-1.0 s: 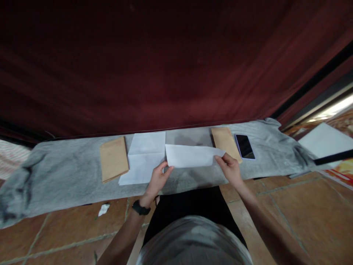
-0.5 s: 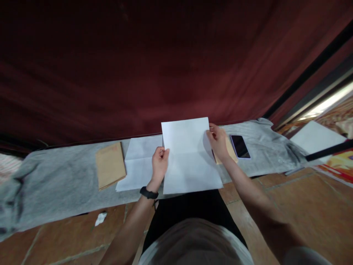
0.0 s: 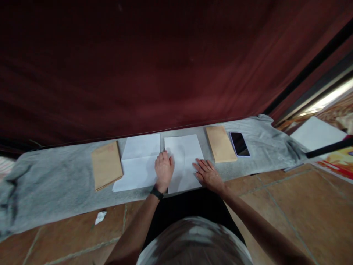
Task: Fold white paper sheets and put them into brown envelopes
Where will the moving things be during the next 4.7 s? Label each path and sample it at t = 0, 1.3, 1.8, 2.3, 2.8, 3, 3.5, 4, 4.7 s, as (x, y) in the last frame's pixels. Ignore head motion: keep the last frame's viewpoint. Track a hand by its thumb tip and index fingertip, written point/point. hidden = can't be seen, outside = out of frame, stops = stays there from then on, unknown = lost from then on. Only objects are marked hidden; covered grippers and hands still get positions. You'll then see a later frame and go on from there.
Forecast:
white paper sheet: (185, 162) (186, 166) (185, 162) (183, 158) (183, 154) stops
left hand: (173, 159)/(169, 154) (166, 193)/(176, 189) (170, 177)/(171, 177) (168, 163)/(167, 166) (168, 155)/(165, 156) (168, 153)/(165, 154) (168, 153)/(165, 153) (187, 157)/(184, 149) (178, 156)/(174, 148)
right hand: (197, 175)/(193, 165) (210, 187)/(204, 183) (206, 172)/(204, 171) (201, 159)/(202, 157) (200, 150)/(201, 147) (200, 148)/(200, 144) (186, 159)/(185, 150) (188, 159)/(185, 150) (187, 152)/(187, 144)

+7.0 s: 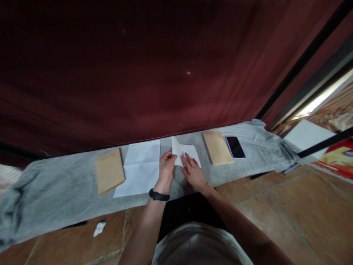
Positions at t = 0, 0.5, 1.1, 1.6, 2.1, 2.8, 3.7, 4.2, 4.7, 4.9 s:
white paper sheet: (184, 153) (186, 159) (185, 166) stops
left hand: (175, 154)/(175, 154) (179, 165)/(174, 158) (178, 168)/(174, 157) (183, 168)/(179, 159) (177, 170)/(175, 161) (181, 169)/(176, 160) (185, 171)/(181, 161) (177, 161)/(175, 154) (174, 159)/(175, 158) (174, 161)/(174, 159)
right hand: (183, 168)/(182, 157) (197, 163)/(195, 163) (190, 172)/(188, 162) (190, 172)/(189, 163) (178, 168)/(177, 160) (195, 169)/(197, 159) (195, 169)/(197, 158) (195, 169)/(197, 158) (195, 168)/(197, 158) (187, 175)/(187, 165)

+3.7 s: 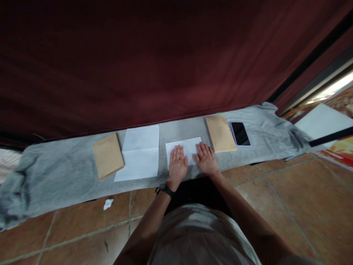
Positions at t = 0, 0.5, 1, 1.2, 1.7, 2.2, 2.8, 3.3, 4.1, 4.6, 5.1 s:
white paper sheet: (185, 152) (185, 152) (184, 152) (185, 153) (179, 151) (181, 153) (181, 151) (182, 153) (178, 148) (183, 148) (184, 160)
left hand: (185, 158)/(181, 148) (177, 148)/(174, 140) (173, 146)/(174, 144) (173, 147)/(173, 145) (169, 156)/(166, 157) (180, 167)/(178, 165) (194, 162)/(192, 151) (171, 154)/(168, 148) (169, 141)/(168, 141) (169, 163)/(175, 160) (179, 169)/(187, 160)
right hand: (195, 156)/(198, 145) (195, 156)/(198, 145) (195, 155)/(197, 145) (187, 161)/(187, 151) (197, 161)/(198, 150) (191, 165)/(188, 156) (192, 168)/(188, 159) (195, 161)/(193, 152) (193, 137)/(193, 138) (196, 158)/(192, 155) (199, 174)/(191, 171)

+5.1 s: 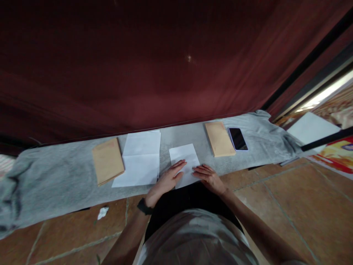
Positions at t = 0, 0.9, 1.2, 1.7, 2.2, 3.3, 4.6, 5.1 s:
white paper sheet: (185, 164) (186, 164) (186, 165) (185, 162) (184, 159) (182, 155) stops
left hand: (181, 173)/(188, 165) (194, 159)/(193, 150) (181, 156)/(178, 147) (174, 180)/(178, 176) (173, 168)/(175, 169) (173, 154)/(171, 155) unknown
right hand: (200, 178)/(192, 176) (200, 181)/(192, 176) (201, 181)/(192, 176) (200, 176)/(195, 174) (199, 163)/(198, 165) (188, 156)/(187, 148) (195, 157)/(195, 147) (191, 169)/(188, 157)

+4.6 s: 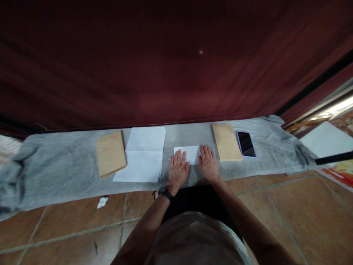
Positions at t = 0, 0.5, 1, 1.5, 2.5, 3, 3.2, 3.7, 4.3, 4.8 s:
white paper sheet: (188, 155) (187, 155) (189, 155) (188, 154) (192, 158) stops
right hand: (199, 158)/(200, 148) (194, 170)/(192, 158) (197, 157)/(195, 151) (196, 146)/(193, 145) (195, 161)/(194, 153) (199, 162)/(204, 152) (199, 161)/(204, 151) (200, 179)/(200, 168) stops

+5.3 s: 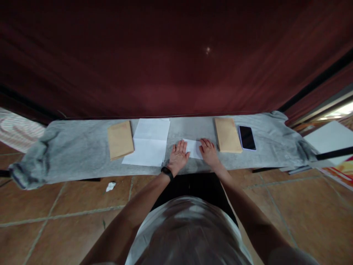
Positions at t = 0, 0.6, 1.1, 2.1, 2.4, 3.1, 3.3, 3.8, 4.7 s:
white paper sheet: (193, 149) (192, 135) (196, 152) stops
left hand: (189, 153)/(186, 143) (176, 152)/(172, 140) (194, 161)/(195, 152) (196, 161)/(195, 150) (197, 162)/(196, 151) (191, 163)/(193, 156) (199, 163)/(202, 153) (205, 154)/(208, 146) (191, 168)/(191, 154)
right hand: (201, 147)/(200, 141) (205, 139)/(202, 137) (207, 162)/(201, 158) (202, 156)/(205, 146) (205, 157)/(207, 147) (200, 155)/(202, 146) (202, 163)/(202, 152) (204, 168)/(205, 156) (199, 152)/(198, 145)

